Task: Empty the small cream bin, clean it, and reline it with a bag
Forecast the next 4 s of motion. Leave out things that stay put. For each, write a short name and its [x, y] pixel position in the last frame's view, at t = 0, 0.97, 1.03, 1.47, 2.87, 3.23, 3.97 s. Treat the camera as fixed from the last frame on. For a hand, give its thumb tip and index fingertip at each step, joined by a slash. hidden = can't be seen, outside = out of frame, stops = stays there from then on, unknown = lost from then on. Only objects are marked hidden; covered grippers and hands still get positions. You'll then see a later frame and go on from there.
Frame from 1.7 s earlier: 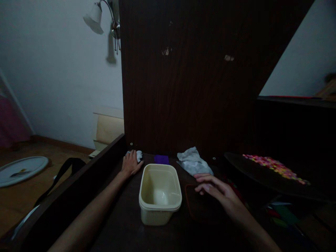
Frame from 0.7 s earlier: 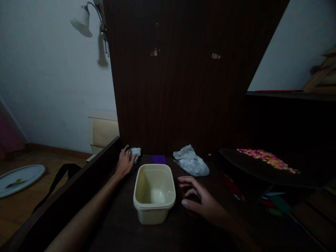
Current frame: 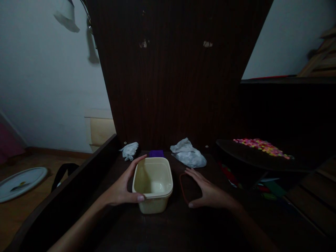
small cream bin: [153, 185] [157, 183] stops
brown bin rim ring: [195, 191] [193, 189] [193, 189] [193, 169] [156, 174] stops
left hand: [143, 199]/[145, 157] [150, 200]/[150, 156] [150, 200]/[150, 156] [151, 201]/[148, 155] stops
right hand: [189, 210]/[184, 172] [201, 213]/[189, 174] [201, 213]/[189, 174] [196, 192]/[189, 153] [160, 202]/[157, 158] [159, 203]/[157, 158] [174, 200]/[170, 155]

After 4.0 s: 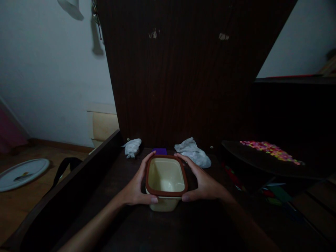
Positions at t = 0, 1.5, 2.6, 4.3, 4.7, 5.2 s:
brown bin rim ring: [166, 175] [204, 188] [202, 197] stops
white plastic bag with rubbish: [193, 153] [193, 153] [192, 153] [143, 172] [157, 155] [168, 159]
left hand: [156, 204]/[154, 152] [158, 205]/[154, 153] [156, 189]/[159, 164] unknown
right hand: [181, 203]/[176, 154] [211, 209]/[204, 174] [199, 151]/[200, 152] [163, 172]/[163, 158] [165, 171]/[163, 161] [164, 164]/[170, 164]

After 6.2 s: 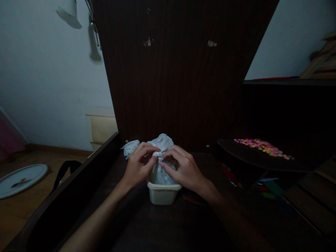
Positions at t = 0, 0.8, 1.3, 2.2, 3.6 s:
left hand: [156, 155]/[160, 154] [160, 153]/[161, 155] [163, 154]/[163, 157] [163, 154]/[161, 148] [160, 150]/[157, 145]
right hand: [162, 162]/[163, 162] [167, 158]/[167, 159] [167, 159]/[167, 162] [166, 159]/[168, 158] [164, 166]/[169, 158]

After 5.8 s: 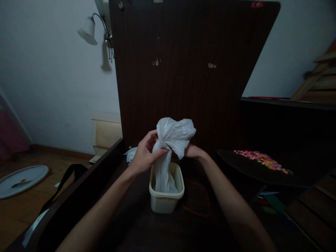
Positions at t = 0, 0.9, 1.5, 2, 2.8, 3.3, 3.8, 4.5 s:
white plastic bag with rubbish: [168, 150] [166, 145] [168, 152] [171, 170] [168, 176] [169, 175] [166, 180] [171, 182]
left hand: [169, 151]/[164, 133] [166, 135]/[152, 112] [162, 155]/[159, 157] [163, 204]/[164, 206] [179, 210]/[191, 198] [161, 192]/[170, 175] [154, 209]/[150, 165] [149, 178]/[150, 172]
right hand: [169, 149]/[170, 146] [177, 136]/[179, 137] [186, 139]/[186, 136] [177, 143]/[177, 138] [173, 173]/[176, 165] [192, 154]/[187, 149] [189, 148]/[187, 153] [184, 171]/[180, 161]

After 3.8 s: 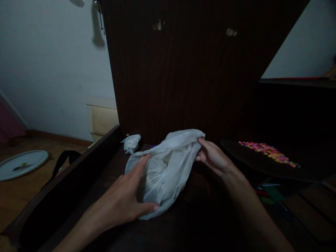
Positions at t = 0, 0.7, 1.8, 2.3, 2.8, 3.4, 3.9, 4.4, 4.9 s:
white plastic bag with rubbish: [165, 172] [172, 173] [166, 176] [165, 182] [166, 185] [163, 186] [160, 188] [161, 187] [162, 185]
left hand: [151, 201]/[148, 154] [146, 168]/[148, 162] [150, 156]/[155, 157] [157, 168]/[157, 168] [148, 152]/[150, 152] [154, 155]/[151, 159] [142, 154]/[142, 157] [148, 194]/[145, 197] [139, 174]/[137, 182]
right hand: [194, 137]/[190, 142] [187, 162]/[182, 151] [177, 152]/[177, 149] [170, 159]/[172, 158] [190, 164]/[191, 173] [181, 193]/[187, 201] [181, 198]/[187, 202] [181, 190]/[184, 194] [179, 203]/[185, 211]

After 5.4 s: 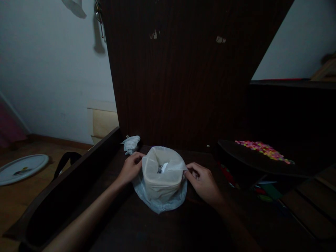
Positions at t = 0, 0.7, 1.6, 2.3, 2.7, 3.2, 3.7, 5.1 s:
white plastic bag with rubbish: [162, 179] [165, 187] [160, 182] [160, 183] [159, 184] [164, 185] [162, 183] [160, 179]
left hand: [147, 159]/[147, 161] [139, 156]/[140, 157] [130, 176]/[128, 182] [144, 169]/[145, 173] [148, 170]/[152, 165] [149, 189]/[148, 168] [144, 181]/[143, 190] [141, 153]/[145, 150]
right hand: [185, 171]/[184, 173] [187, 168]/[186, 173] [186, 166]/[186, 170] [179, 184]/[182, 190] [177, 180]/[178, 185] [179, 185]/[176, 170] [184, 176]/[186, 181] [180, 158]/[177, 157]

